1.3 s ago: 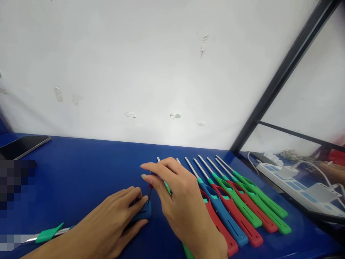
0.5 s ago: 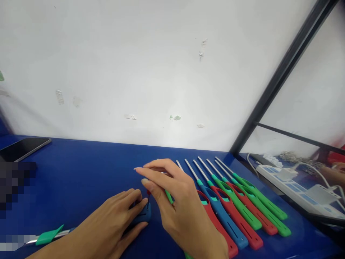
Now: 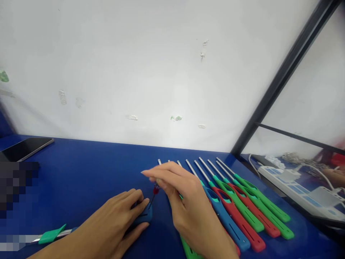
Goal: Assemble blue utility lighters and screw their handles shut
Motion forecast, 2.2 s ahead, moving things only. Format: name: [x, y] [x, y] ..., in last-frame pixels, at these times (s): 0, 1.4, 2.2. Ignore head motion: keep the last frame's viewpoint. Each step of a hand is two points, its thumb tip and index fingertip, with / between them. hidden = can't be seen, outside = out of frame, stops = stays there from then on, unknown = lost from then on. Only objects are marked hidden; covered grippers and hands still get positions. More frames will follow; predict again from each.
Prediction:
right hand: [158, 179]/[135, 173] [144, 185]/[149, 196] [143, 189]/[136, 192]

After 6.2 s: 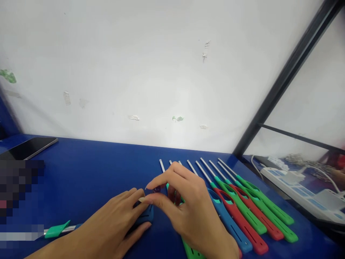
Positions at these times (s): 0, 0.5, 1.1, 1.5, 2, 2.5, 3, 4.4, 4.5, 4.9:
small purple and red screwdriver: [156, 191] [157, 191] [158, 195] [159, 189] [163, 188] [174, 181] [172, 183] [167, 187] stops
left hand: [145, 220]/[152, 205] [145, 218]/[154, 204] [145, 217]/[149, 213] [145, 220]/[155, 203] [147, 219]/[156, 203] [144, 220]/[154, 203] [135, 223]/[153, 205] [137, 216]/[155, 207] stops
right hand: [141, 192]/[146, 193] [141, 192]/[141, 196] [133, 201]/[165, 202] [145, 189]/[158, 195] [149, 184]/[156, 198] [165, 169]/[164, 190] [163, 171]/[167, 194] [158, 175]/[167, 199] stops

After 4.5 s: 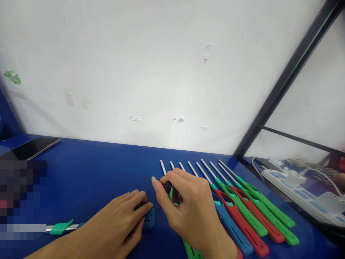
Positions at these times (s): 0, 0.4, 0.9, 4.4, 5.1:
blue utility lighter: [147, 220] [147, 220] [147, 220] [131, 230] [129, 213]
small purple and red screwdriver: [168, 188] [166, 188] [166, 188] [181, 222] hidden
right hand: [159, 177]/[167, 200] [157, 178]/[168, 202] [156, 179]/[166, 202] outside/[173, 245] [137, 236]/[137, 227]

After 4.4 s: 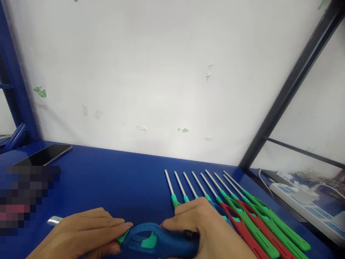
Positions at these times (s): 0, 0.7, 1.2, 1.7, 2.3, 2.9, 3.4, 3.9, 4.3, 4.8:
blue utility lighter: [139, 240] [136, 223] [135, 223] [136, 220] stops
small purple and red screwdriver: [188, 235] hidden hidden hidden [179, 187] [175, 195] [174, 195] [172, 196] [169, 201] [169, 201]
right hand: outside [144, 248]/[144, 238] [176, 173]/[179, 204] [172, 174]/[166, 190] [165, 181]/[161, 183] [168, 177]/[163, 180] [171, 179]/[165, 180] [170, 182]/[162, 186] [163, 187]/[156, 192] [163, 186]/[157, 193]

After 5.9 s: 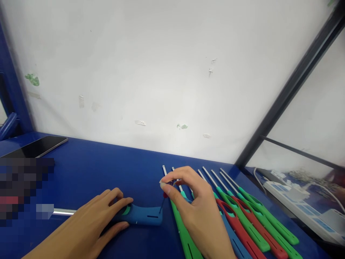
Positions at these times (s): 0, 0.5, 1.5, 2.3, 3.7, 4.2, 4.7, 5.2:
small purple and red screwdriver: [166, 194] [167, 192] [166, 188] [165, 190] [165, 190] [163, 188] stops
right hand: [165, 181]/[158, 186] [161, 183]/[161, 188] [161, 184]/[155, 185] [169, 177]/[156, 180] [166, 179]/[152, 177] [161, 185]/[149, 181] [160, 187]/[150, 187] [157, 190]/[149, 191]

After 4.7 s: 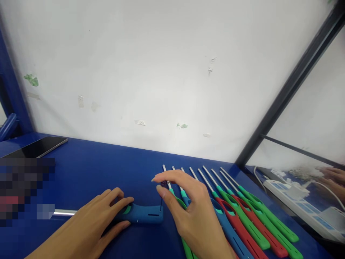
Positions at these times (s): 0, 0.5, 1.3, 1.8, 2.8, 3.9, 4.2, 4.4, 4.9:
left hand: [127, 219]/[136, 199] [126, 219]/[134, 199] [128, 219]/[136, 199] [127, 218]/[135, 200] [122, 216]/[134, 201] [128, 212]/[133, 200] [130, 213]/[136, 198] stops
right hand: [160, 186]/[150, 186] [157, 189]/[150, 190] [157, 190]/[146, 195] [157, 190]/[147, 190] [160, 185]/[145, 183] [161, 185]/[147, 176] [158, 188]/[147, 183] [159, 186]/[148, 182] [162, 183]/[151, 174]

